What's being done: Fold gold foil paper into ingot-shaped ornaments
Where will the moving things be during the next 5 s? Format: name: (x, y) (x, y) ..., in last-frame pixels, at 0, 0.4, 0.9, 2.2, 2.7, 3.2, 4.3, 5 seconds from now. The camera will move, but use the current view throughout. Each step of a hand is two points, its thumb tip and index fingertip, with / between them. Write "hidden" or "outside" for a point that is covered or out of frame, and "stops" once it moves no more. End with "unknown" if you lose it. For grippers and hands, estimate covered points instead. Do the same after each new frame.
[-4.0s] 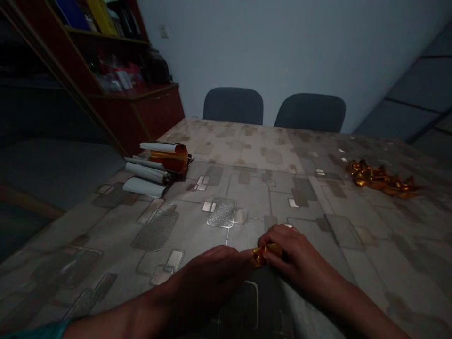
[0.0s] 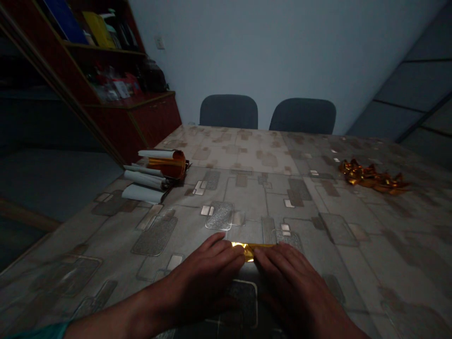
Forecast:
folded gold foil paper: (248, 251) (249, 250) (246, 251) (246, 251) (248, 246) (251, 242) (252, 232) (252, 240)
left hand: (236, 299)/(250, 265) (232, 292)/(250, 265) (219, 288)/(240, 261) (234, 245)/(236, 245) (244, 249)/(241, 245) (248, 240)/(251, 230) (244, 233)/(242, 243) (242, 230)/(248, 229)
right hand: (271, 284)/(250, 259) (265, 295)/(249, 262) (270, 295)/(251, 269) (262, 254)/(261, 255) (256, 246)/(254, 249) (254, 245)/(257, 252) (255, 233)/(252, 252) (262, 234)/(259, 231)

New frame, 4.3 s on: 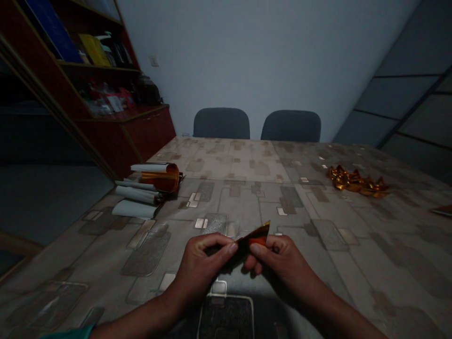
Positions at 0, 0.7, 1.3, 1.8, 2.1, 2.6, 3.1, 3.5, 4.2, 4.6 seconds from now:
folded gold foil paper: (246, 243) (246, 252) (248, 251) (247, 250) (244, 259) (243, 264) (244, 276) (244, 254) stops
left hand: (237, 245)/(237, 255) (235, 242)/(242, 241) (244, 258)/(234, 258) (244, 252)/(240, 253) (244, 251)/(240, 257) (240, 254)/(236, 260) (243, 261)/(238, 264) (227, 231)/(232, 238) (237, 245)/(233, 237) (239, 246)/(234, 238)
right hand: (249, 244)/(246, 264) (255, 245)/(253, 242) (252, 245)/(251, 247) (252, 247)/(250, 248) (247, 255)/(242, 254) (257, 288)/(242, 245) (252, 286)/(243, 284) (255, 271)/(240, 260) (257, 264)/(242, 265) (255, 265)/(242, 267)

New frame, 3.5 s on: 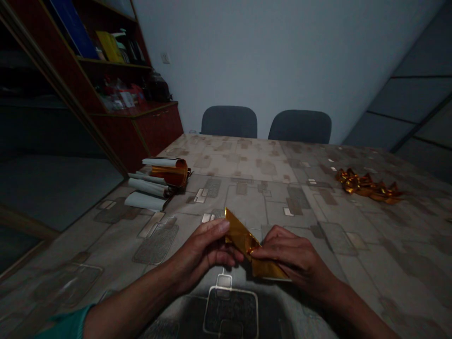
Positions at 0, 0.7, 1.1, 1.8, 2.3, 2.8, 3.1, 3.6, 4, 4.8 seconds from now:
left hand: (235, 226)/(239, 234) (244, 240)/(239, 233) (246, 241)/(241, 234) (244, 233)/(239, 235) (245, 233)/(239, 237) (247, 236)/(238, 238) (247, 238)/(239, 239) (246, 236)/(240, 240) (247, 238)/(241, 239) (252, 256)/(243, 256)
right hand: (261, 267)/(248, 256) (263, 261)/(249, 261) (261, 261)/(248, 262) (260, 261)/(248, 263) (259, 263)/(254, 270) (255, 271)/(255, 274) (258, 266)/(252, 269) (261, 259)/(249, 270) (256, 256)/(254, 252) (258, 252)/(263, 263)

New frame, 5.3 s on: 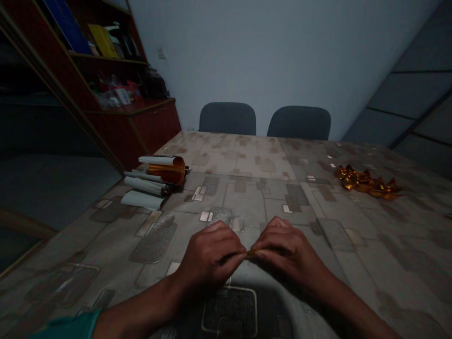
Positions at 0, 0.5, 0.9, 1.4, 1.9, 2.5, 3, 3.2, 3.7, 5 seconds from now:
folded gold foil paper: (250, 253) (250, 252) (260, 241) (247, 240) (239, 235) (240, 237) (242, 239) (244, 242) (245, 244) (239, 239)
left hand: (247, 254)/(250, 261) (240, 258)/(256, 263) (238, 246)/(254, 240) (251, 245)/(250, 243) (247, 240)/(245, 240) (248, 242)/(246, 242) (250, 248)/(250, 245) (254, 253)/(254, 248) (254, 252)/(253, 249) (246, 241)/(242, 247)
right hand: (252, 254)/(253, 262) (263, 249)/(251, 231) (259, 249)/(253, 228) (251, 249)/(251, 225) (261, 258)/(246, 255) (258, 249)/(255, 255) (254, 246)/(258, 257) (255, 254)/(257, 265) (252, 257)/(253, 266) (247, 250)/(251, 246)

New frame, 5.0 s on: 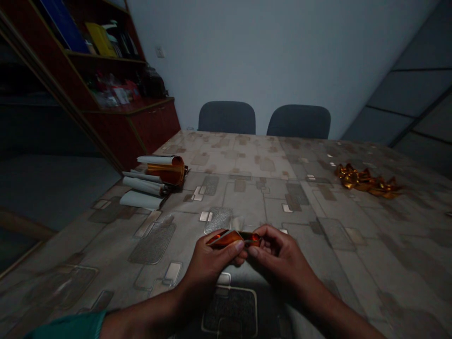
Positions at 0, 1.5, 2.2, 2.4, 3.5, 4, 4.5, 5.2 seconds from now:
folded gold foil paper: (239, 239) (241, 239) (242, 240) (244, 237) (257, 256) (266, 276) (266, 271) (261, 270)
left hand: (245, 241)/(242, 247) (246, 240)/(241, 241) (248, 244)/(244, 244) (247, 243)/(242, 239) (251, 269)/(242, 260) (252, 296)/(253, 289) (251, 306)/(250, 281) (248, 263)/(241, 259)
right hand: (247, 251)/(251, 247) (256, 240)/(256, 236) (250, 245)/(250, 245) (253, 243)/(255, 244) (263, 255)/(262, 253) (268, 267)/(266, 263) (269, 260)/(266, 258) (266, 261)/(258, 263)

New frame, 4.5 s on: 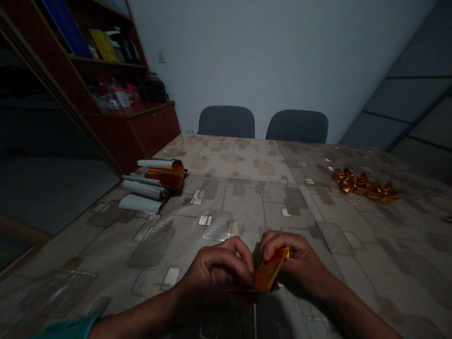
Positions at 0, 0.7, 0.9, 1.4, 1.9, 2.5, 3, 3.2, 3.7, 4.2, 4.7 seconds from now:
folded gold foil paper: (265, 276) (260, 275) (260, 274) (261, 273) (260, 272) (254, 259) (252, 239) (251, 239) (249, 240) (251, 246) (255, 259)
left hand: (250, 312)/(249, 286) (247, 268)/(240, 264) (246, 268)/(243, 273) (243, 265)/(252, 269) (242, 269)/(252, 272) (238, 243)/(233, 248) (242, 245)/(232, 241) (245, 248)/(234, 238) (245, 246)/(237, 242) (246, 256)/(235, 241) (250, 267)/(250, 253)
right hand: (268, 264)/(265, 263) (265, 266)/(257, 268) (261, 266)/(257, 268) (261, 265)/(258, 267) (261, 264)/(259, 263) (262, 258)/(259, 257) (259, 248)/(259, 250) (258, 253)/(255, 256) (253, 255)/(252, 256) (246, 284)/(244, 259) (253, 266)/(250, 247)

